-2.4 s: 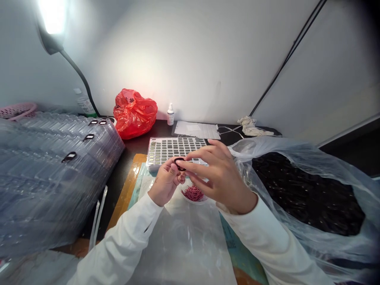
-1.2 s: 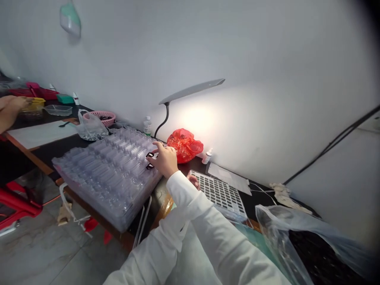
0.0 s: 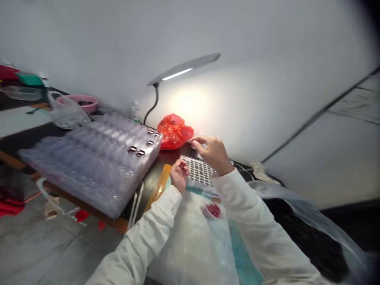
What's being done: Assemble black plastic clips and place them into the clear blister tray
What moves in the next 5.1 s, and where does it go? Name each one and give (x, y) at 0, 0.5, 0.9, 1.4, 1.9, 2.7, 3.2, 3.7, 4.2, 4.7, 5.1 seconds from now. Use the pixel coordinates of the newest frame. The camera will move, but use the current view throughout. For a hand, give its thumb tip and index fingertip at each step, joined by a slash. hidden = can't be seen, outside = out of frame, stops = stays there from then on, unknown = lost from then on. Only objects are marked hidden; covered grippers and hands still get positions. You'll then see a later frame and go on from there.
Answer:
black plastic clip: hidden hidden hidden hidden hidden (227, 192) (221, 188) (222, 192) (208, 174) stops
left hand: (182, 158)/(186, 165) (225, 205)/(227, 207) unknown
right hand: (195, 144)/(191, 144) (258, 215)/(250, 211) (298, 231)/(294, 222) (275, 215)/(277, 212) (284, 215)/(284, 215) (231, 191)/(220, 191) (225, 191)/(221, 188) (227, 189)/(220, 185) (222, 185)/(219, 184) (229, 187)/(227, 187) (226, 183)/(224, 181)

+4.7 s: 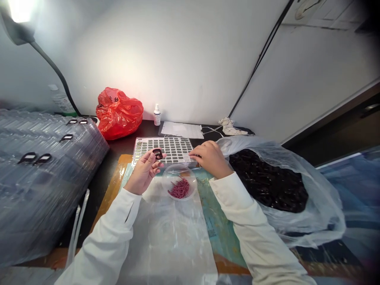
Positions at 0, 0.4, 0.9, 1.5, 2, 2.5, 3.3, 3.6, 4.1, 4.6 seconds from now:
black plastic clip: (157, 154) (155, 153) (153, 152) (160, 156) (163, 158) (163, 157) (166, 159) (166, 160) stops
small rectangular glass insert: hidden hidden hidden hidden hidden hidden (174, 151) (171, 153) (170, 153) (167, 159)
left hand: (156, 153)/(159, 152) (153, 152)/(157, 152) (150, 150)/(155, 150) (158, 154)/(162, 153) (160, 155)/(165, 154) (160, 155)/(165, 154) (163, 158)/(169, 158) (162, 158)/(169, 158) (162, 158)/(169, 160) (163, 159)/(170, 163)
right hand: (191, 157)/(189, 157) (187, 154)/(185, 152) (188, 140)/(186, 140) (183, 137)/(183, 138) (184, 137)/(182, 139) (183, 138)/(181, 139) (174, 152)/(174, 150) (174, 154)/(172, 152) (174, 155)/(168, 153) (174, 157)/(166, 160)

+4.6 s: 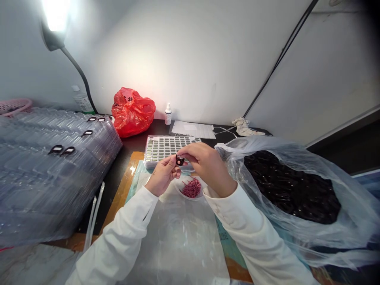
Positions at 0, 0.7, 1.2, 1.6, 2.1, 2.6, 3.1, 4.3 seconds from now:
left hand: (175, 156)/(181, 161) (176, 156)/(182, 161) (174, 156)/(180, 160) (176, 156)/(181, 158) (176, 157)/(185, 158) (176, 156)/(184, 159) (177, 156)/(184, 160) (175, 158)/(186, 154)

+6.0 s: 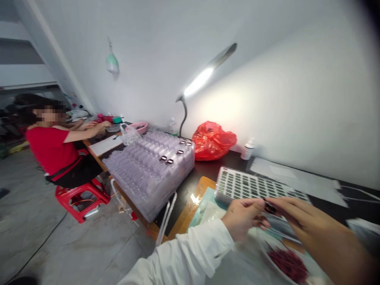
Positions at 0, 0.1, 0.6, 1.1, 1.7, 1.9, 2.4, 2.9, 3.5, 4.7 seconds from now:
black plastic clip: (270, 208) (268, 205) (270, 204) (273, 205) (273, 206) (274, 208) (271, 203) (278, 212) (281, 214) (255, 192)
small rectangular glass insert: hidden hidden hidden hidden hidden hidden (271, 201) hidden hidden (255, 189)
left hand: (263, 201)/(271, 209) (265, 201)/(270, 209) (267, 200)/(274, 206) (272, 201)/(277, 207) (270, 202)/(275, 209) (272, 202)/(275, 208) (267, 198)/(273, 206) (272, 202)/(278, 216) (276, 207)/(279, 219) (249, 185)/(256, 189)

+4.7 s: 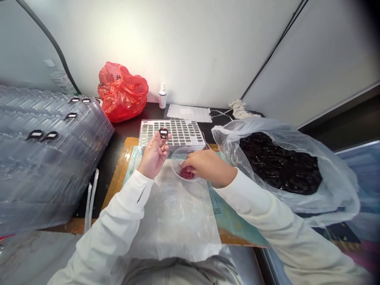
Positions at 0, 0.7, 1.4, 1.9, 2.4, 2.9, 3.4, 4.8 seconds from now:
black plastic clip: (164, 134) (170, 137) (175, 141) (177, 142) (177, 141) (175, 140) (174, 140) (56, 99)
small rectangular glass insert: (164, 131) (170, 135) (175, 139) (178, 140) (176, 139) (175, 138) hidden hidden
left hand: (158, 129)/(165, 131) (166, 134)/(171, 134) (170, 138)/(176, 135) (174, 140)/(178, 137) (173, 138)/(176, 137) (170, 136)/(175, 137) (169, 136)/(174, 137) unknown
right hand: (191, 165)/(187, 170) (196, 141)/(190, 134) (186, 140)/(182, 134) (185, 139)/(182, 136) (190, 137)/(180, 138) (193, 136)/(179, 140) (186, 140)/(174, 141) (47, 105)/(63, 97)

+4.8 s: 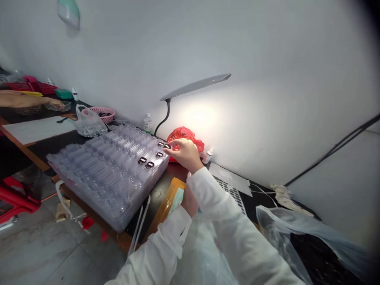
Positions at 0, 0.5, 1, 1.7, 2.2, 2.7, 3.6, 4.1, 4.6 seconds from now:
black plastic clip: (167, 147) (161, 150) (155, 152) stops
black plastic clip: hidden hidden hidden hidden (318, 251) (228, 206) (227, 203) (215, 188) (216, 191)
right hand: (164, 150)/(169, 146) (149, 151)/(156, 148) (195, 149)/(195, 145) (321, 269)/(315, 257) (302, 235)/(295, 228) (225, 205)/(225, 204) (230, 207)/(225, 190) (242, 191)/(236, 189) (235, 190)/(232, 189)

